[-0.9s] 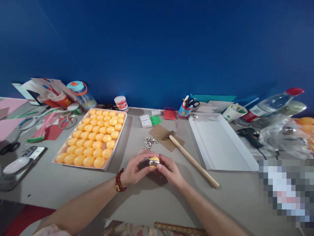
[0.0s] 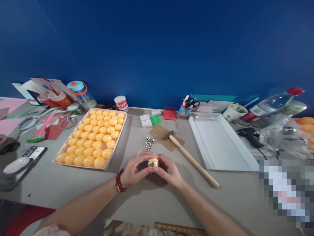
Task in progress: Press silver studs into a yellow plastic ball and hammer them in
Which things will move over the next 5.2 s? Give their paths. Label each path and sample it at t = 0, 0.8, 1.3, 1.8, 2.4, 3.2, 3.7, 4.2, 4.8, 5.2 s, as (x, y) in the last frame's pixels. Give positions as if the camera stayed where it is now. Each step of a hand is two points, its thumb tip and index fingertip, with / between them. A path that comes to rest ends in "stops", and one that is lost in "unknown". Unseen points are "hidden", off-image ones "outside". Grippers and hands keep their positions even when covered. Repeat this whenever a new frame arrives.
yellow plastic ball with silver studs: (153, 163) (152, 161) (143, 150) (146, 153) (151, 156) stops
left hand: (153, 169)/(156, 159) (152, 167)/(155, 156) (143, 152)/(145, 145) (146, 156)/(149, 148) (151, 161)/(154, 151) (151, 162)/(154, 151) stops
right hand: (153, 167)/(155, 167) (157, 162)/(155, 163) (160, 157)/(154, 153) (159, 157)/(156, 159) (157, 161)/(158, 162) stops

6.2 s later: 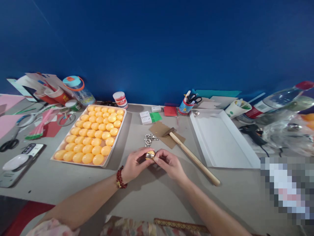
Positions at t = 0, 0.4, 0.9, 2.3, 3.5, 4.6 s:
yellow plastic ball with silver studs: (151, 155) (151, 155) (150, 155) (150, 155) (150, 155) (144, 148)
wooden-handled hammer: (191, 155) (191, 155) (191, 155) (191, 155) (191, 155) (179, 152)
left hand: (153, 160)/(154, 151) (153, 160)/(154, 151) (152, 160)/(153, 152) (152, 160)/(153, 151) (151, 160)/(153, 151) (147, 152)/(148, 142)
right hand: (156, 158)/(158, 161) (155, 158)/(158, 161) (155, 158)/(157, 162) (156, 158)/(157, 163) (155, 157)/(157, 163) (173, 150)/(170, 147)

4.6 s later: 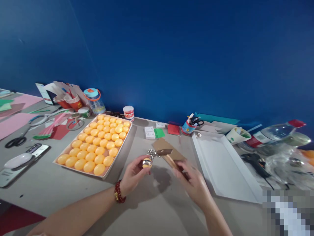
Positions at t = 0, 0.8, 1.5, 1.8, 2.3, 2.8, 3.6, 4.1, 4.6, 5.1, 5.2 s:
yellow plastic ball with silver studs: (147, 163) (145, 162) (146, 162) (145, 161) (145, 162) (145, 162) (146, 165) (154, 174) stops
wooden-handled hammer: (181, 172) (175, 180) (175, 181) (175, 181) (175, 178) (186, 171) (192, 177) stops
left hand: (150, 168)/(150, 158) (148, 165)/(149, 155) (148, 166)/(149, 155) (148, 165)/(149, 155) (148, 165)/(149, 155) (145, 165)/(147, 157) (146, 166)/(150, 160) (151, 177)/(157, 163) (151, 175)/(156, 167) (152, 179)/(157, 171) (152, 178)/(157, 170)
right hand: (175, 169)/(172, 166) (169, 176)/(163, 170) (168, 176)/(162, 170) (168, 177)/(162, 170) (169, 176)/(163, 169) (179, 162)/(177, 158) (177, 161)/(175, 155) (155, 180)/(154, 168) (154, 180)/(152, 168) stops

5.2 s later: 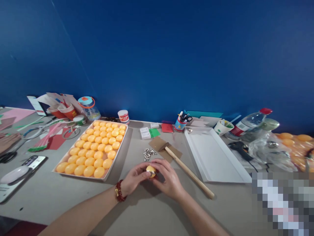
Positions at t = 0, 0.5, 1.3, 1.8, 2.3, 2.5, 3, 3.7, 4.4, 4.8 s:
left hand: (150, 173)/(154, 165) (149, 169)/(154, 164) (148, 169)/(151, 163) (151, 179)/(154, 168) (154, 184)/(156, 169) (153, 182)/(156, 168) (154, 183)/(158, 170) (154, 180)/(157, 168) (153, 177)/(154, 167) (153, 177)/(155, 167)
right hand: (152, 177)/(149, 165) (151, 178)/(150, 164) (151, 179)/(151, 161) (155, 178)/(151, 159) (156, 176)/(149, 161) (155, 176)/(149, 161) (153, 177)/(148, 163) (155, 173)/(150, 161) (154, 170)/(150, 162) (155, 168)/(150, 162)

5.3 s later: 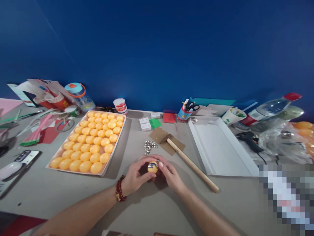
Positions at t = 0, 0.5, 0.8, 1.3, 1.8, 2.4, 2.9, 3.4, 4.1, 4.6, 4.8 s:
right hand: (159, 161)/(150, 157) (153, 169)/(149, 158) (156, 167)/(149, 158) (158, 168)/(150, 156) (148, 178)/(148, 162) (154, 171)/(151, 161) (154, 171)/(150, 162) (155, 171)/(150, 160) (156, 169)/(149, 161) (158, 170)/(154, 151) (166, 163)/(159, 148)

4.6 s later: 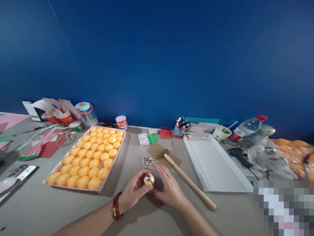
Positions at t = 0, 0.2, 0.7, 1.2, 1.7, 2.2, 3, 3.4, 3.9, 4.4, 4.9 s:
small silver stud: hidden hidden hidden (157, 173) (156, 173) (154, 177) (155, 175) (155, 174) (158, 178) (153, 181) (152, 181)
left hand: (152, 186)/(152, 175) (152, 183)/(150, 173) (151, 183)/(151, 170) (147, 179)/(151, 171) (147, 178)/(150, 171) (148, 179)/(151, 170) (150, 184)/(155, 178) (150, 185)/(155, 177) (148, 180)/(152, 172) stops
right hand: (156, 186)/(152, 165) (164, 179)/(156, 163) (158, 174)/(152, 165) (160, 173)/(157, 174) (159, 173)/(159, 175) (156, 178)/(156, 180) (157, 173)/(157, 175) (157, 172)/(158, 177) (160, 176)/(161, 181) (155, 181)/(156, 185) (154, 180)/(155, 184)

